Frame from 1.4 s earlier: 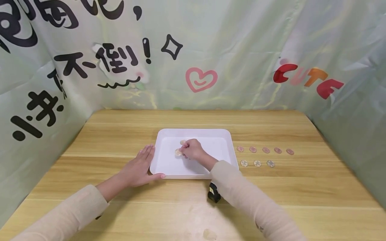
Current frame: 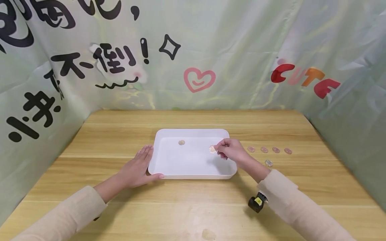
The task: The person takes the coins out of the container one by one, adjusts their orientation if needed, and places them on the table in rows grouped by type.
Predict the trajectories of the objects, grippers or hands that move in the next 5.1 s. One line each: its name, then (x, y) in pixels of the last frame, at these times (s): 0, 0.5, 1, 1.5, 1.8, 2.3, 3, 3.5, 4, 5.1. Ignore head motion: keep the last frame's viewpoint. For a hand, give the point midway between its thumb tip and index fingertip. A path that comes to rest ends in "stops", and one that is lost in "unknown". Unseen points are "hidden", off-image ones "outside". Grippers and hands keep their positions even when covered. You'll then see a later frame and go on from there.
gold coin: (212, 149) (229, 150) (247, 151) (266, 154) (277, 159) (282, 163) stops
right hand: (219, 149) (236, 150) (254, 152) (273, 156) (284, 162) (290, 167) (289, 161) (267, 148) (245, 140) (196, 137)

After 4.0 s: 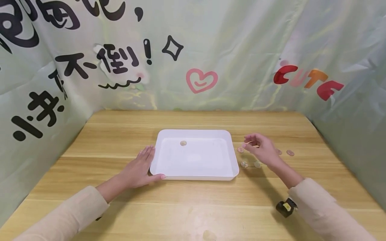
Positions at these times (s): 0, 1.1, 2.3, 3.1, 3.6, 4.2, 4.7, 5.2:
gold coin: (183, 143) (183, 143) (183, 144) (182, 149) (184, 152) (198, 150) (214, 149) (233, 146)
right hand: (248, 142) (198, 138) (184, 147) (185, 149) (189, 151) (204, 149) (220, 148) (238, 146)

